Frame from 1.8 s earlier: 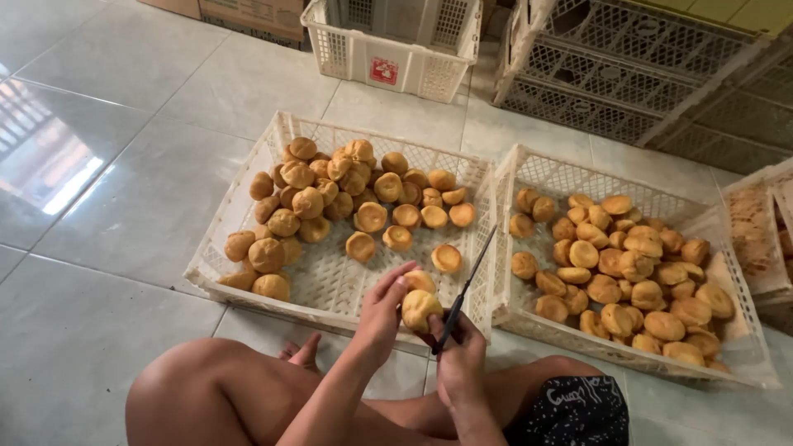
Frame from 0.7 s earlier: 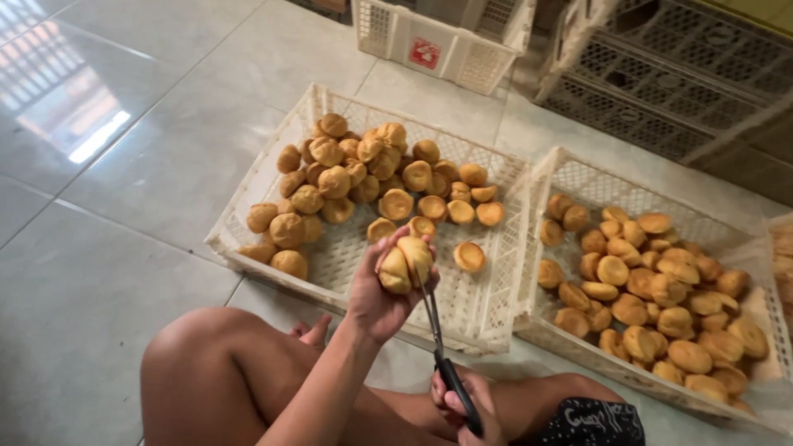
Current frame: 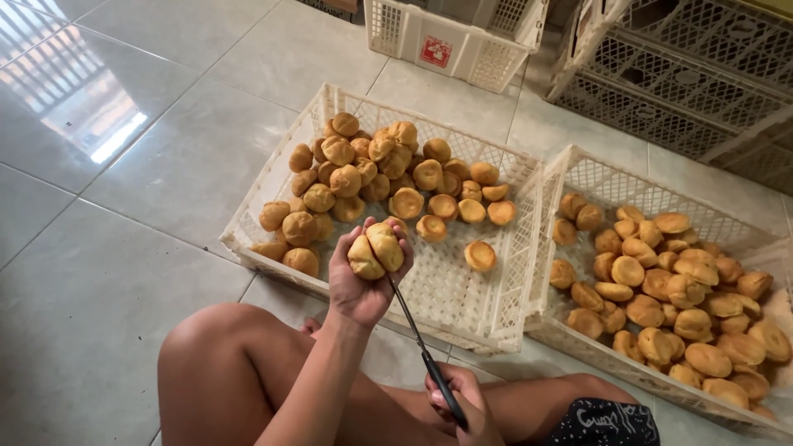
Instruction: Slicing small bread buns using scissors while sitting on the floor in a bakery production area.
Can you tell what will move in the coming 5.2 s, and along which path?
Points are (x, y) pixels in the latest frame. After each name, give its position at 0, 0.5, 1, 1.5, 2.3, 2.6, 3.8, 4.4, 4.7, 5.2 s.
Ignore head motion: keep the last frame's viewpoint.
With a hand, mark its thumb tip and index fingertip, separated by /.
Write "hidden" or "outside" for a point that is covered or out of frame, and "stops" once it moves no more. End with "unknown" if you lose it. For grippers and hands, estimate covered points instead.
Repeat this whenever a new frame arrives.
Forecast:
black-handled scissors: (423, 349) (432, 349) (439, 324) (427, 351) (420, 344) (419, 320) (425, 363) (457, 370) (522, 346) (511, 329)
pair of golden buns: (375, 253) (380, 254) (413, 272) (379, 249) (391, 255) (408, 270) (385, 264) (370, 249) (458, 249) hidden
left hand: (357, 230)/(365, 221) (362, 232)/(367, 222) (399, 248)/(409, 238) (365, 229)/(369, 215) (379, 237)/(387, 223) (396, 250)/(405, 236) (373, 278)/(401, 239) (348, 227)/(366, 212) (455, 245)/(458, 221) (409, 254)/(429, 222)
right hand: (434, 396)/(435, 396) (442, 394)/(441, 393) (445, 365)/(441, 365) (435, 391)/(438, 398) (427, 379)/(429, 386) (428, 357)/(424, 360) (438, 404)/(438, 413) (476, 411)/(470, 411) (550, 396)/(524, 398) (516, 369)/(504, 367)

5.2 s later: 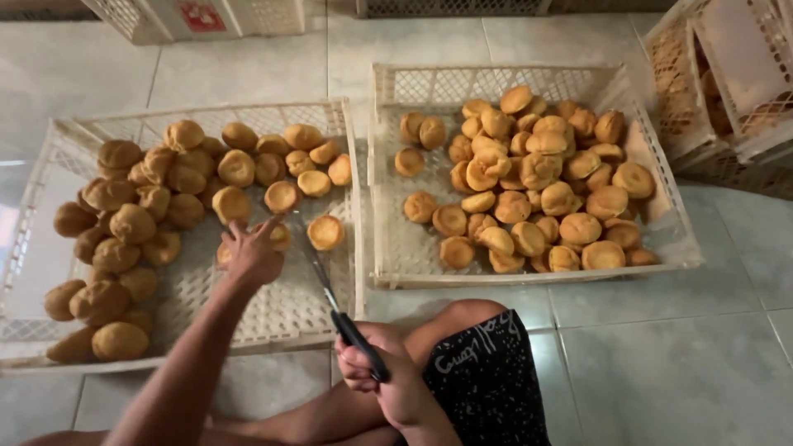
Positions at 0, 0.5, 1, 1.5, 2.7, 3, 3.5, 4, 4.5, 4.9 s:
black-handled scissors: (336, 311) (343, 309) (358, 295) (345, 304) (268, 310) (283, 329) (261, 338) (217, 323) (254, 371) (265, 381)
pair of golden buns: (230, 253) (212, 257) (290, 222) (254, 267) (173, 289) (149, 287) (125, 287) (139, 277) outside (14, 336)
left hand: (272, 258)/(280, 214) (235, 269)/(236, 230) (353, 231)/(334, 208) (281, 276)/(276, 233) (174, 266)/(194, 244) (150, 262)/(168, 240) (123, 262)/(139, 252) (136, 253)/(153, 244) (83, 311)/(112, 285) (65, 299)/(98, 274)
right hand: (347, 352)/(343, 352) (347, 344)/(344, 345) (361, 330)/(358, 332) (363, 322)/(364, 345) (285, 341)/(290, 347) (295, 365)/(297, 369) (277, 374)/(279, 374) (227, 353)/(247, 365) (273, 413)/(282, 418) (286, 424)/(293, 429)

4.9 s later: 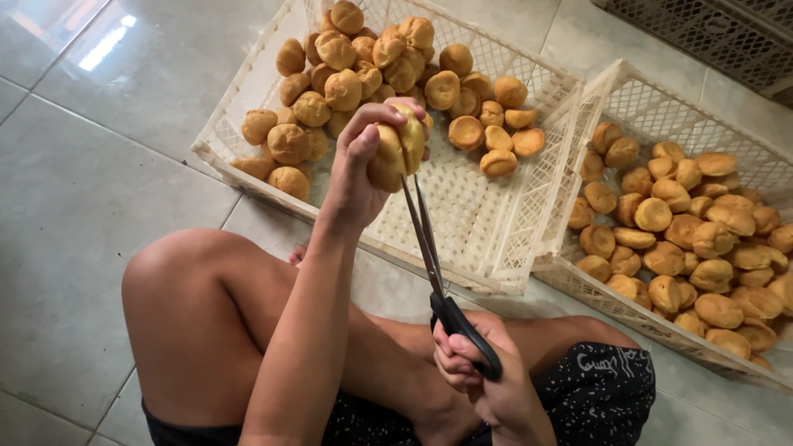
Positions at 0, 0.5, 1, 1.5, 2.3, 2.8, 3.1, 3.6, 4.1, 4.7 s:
black-handled scissors: (440, 295) (437, 286) (436, 291) (440, 298) (586, 274) (541, 249) (497, 246) (448, 228) (480, 223) (410, 302)
pair of golden buns: (396, 147) (417, 169) (417, 170) (394, 148) hidden hidden hidden hidden hidden hidden
pair of golden buns: hidden hidden hidden hidden (494, 153) (478, 227) (451, 225) (433, 217) (418, 210) (374, 182)
left hand: (379, 133)/(403, 127) (407, 169)/(431, 160) (415, 172)/(435, 127) (389, 150)/(397, 104) (499, 182)/(516, 142) (497, 225)/(492, 223) (428, 205)/(444, 198) (425, 183)/(449, 179) (409, 171)/(432, 172) (353, 153)/(361, 150)
right hand: (453, 341)/(447, 348) (447, 332)/(440, 334) (436, 336)/(426, 340) (444, 343)/(432, 345) (576, 317)/(553, 316) (507, 267)/(526, 252) (455, 240)/(470, 245) (436, 241)/(445, 256) (457, 241)/(467, 239) (414, 338)/(409, 344)

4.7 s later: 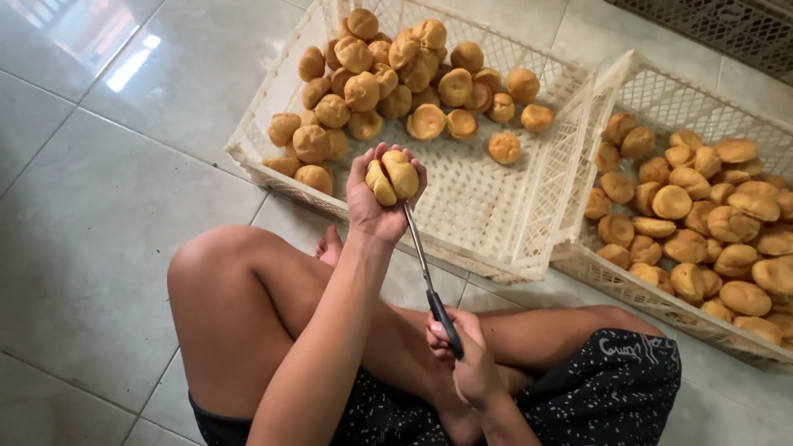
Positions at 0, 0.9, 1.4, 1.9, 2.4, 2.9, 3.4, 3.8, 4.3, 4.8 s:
black-handled scissors: (430, 290) (424, 246) (432, 281) (417, 258) (404, 229) (407, 258) (423, 278) (449, 274) (562, 279) (522, 275)
pair of golden buns: (392, 177) (405, 182) (389, 161) (396, 161) (399, 160) (391, 159) (394, 174) (401, 164) hidden hidden
left hand: (371, 150)/(378, 147) (390, 150)/(395, 149) (353, 129)/(366, 142) (372, 131)/(381, 138) (380, 134)/(387, 140) (353, 124)/(373, 136) (382, 152)/(396, 125) (381, 137)/(381, 124) (511, 142)/(514, 103) (487, 176)/(501, 151)
right hand: (435, 324)/(431, 330) (416, 272)/(426, 294) (439, 313)/(450, 334) (420, 289)/(420, 304) (398, 254)/(407, 279) (409, 296)/(410, 308) (436, 320)/(438, 336) (464, 320)/(455, 333) (565, 325)/(540, 329) (516, 311)/(498, 317)

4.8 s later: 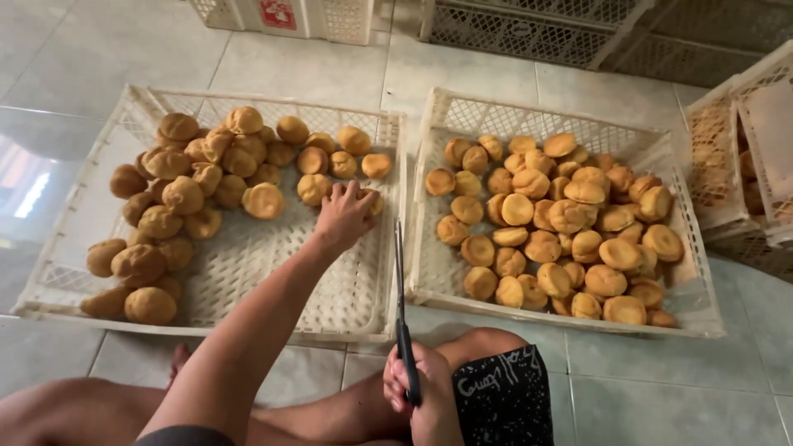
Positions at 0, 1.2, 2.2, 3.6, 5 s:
black-handled scissors: (401, 320) (389, 308) (389, 312) (291, 386) (293, 393)
pair of golden buns: (359, 201) (329, 338) (316, 349) (206, 314) (172, 307)
left hand: (372, 220)/(374, 194) (297, 319)/(349, 299) (281, 319)/(304, 312) (168, 304)/(190, 287) (109, 309)/(141, 294)
right hand: (400, 362)/(392, 370) (345, 334)/(359, 316) (361, 336)/(361, 338) (303, 426)/(307, 428) (307, 436)/(307, 439)

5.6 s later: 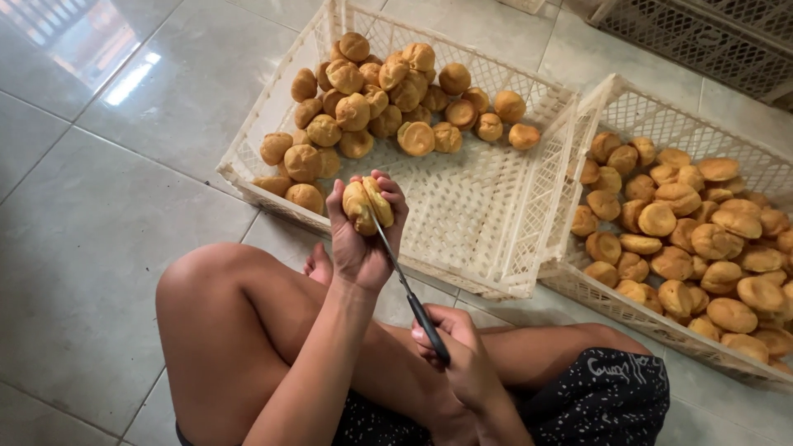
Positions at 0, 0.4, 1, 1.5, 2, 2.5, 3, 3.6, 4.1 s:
black-handled scissors: (410, 295) (397, 276) (400, 286) (413, 313) (409, 304) (397, 281) (401, 288) (489, 259) (627, 282)
pair of golden buns: (367, 204) (367, 203) (370, 213) (354, 215) (371, 217) (379, 217) (374, 217) (424, 228) hidden
left hand: (337, 182)/(351, 183) (336, 183)/(349, 183) (331, 185)/(363, 188) (322, 186)/(341, 198) (347, 189)/(358, 196) (348, 194)/(367, 198) (350, 189)/(362, 196) (395, 202)/(416, 205) (482, 148)/(467, 124)
right hand: (418, 332)/(416, 339) (400, 319)/(397, 321) (401, 335)/(414, 339) (420, 362)/(432, 365) (411, 351)/(418, 351) (394, 330)/(401, 327) (396, 331)/(398, 343) (476, 302)/(470, 290) (605, 308)/(594, 304)

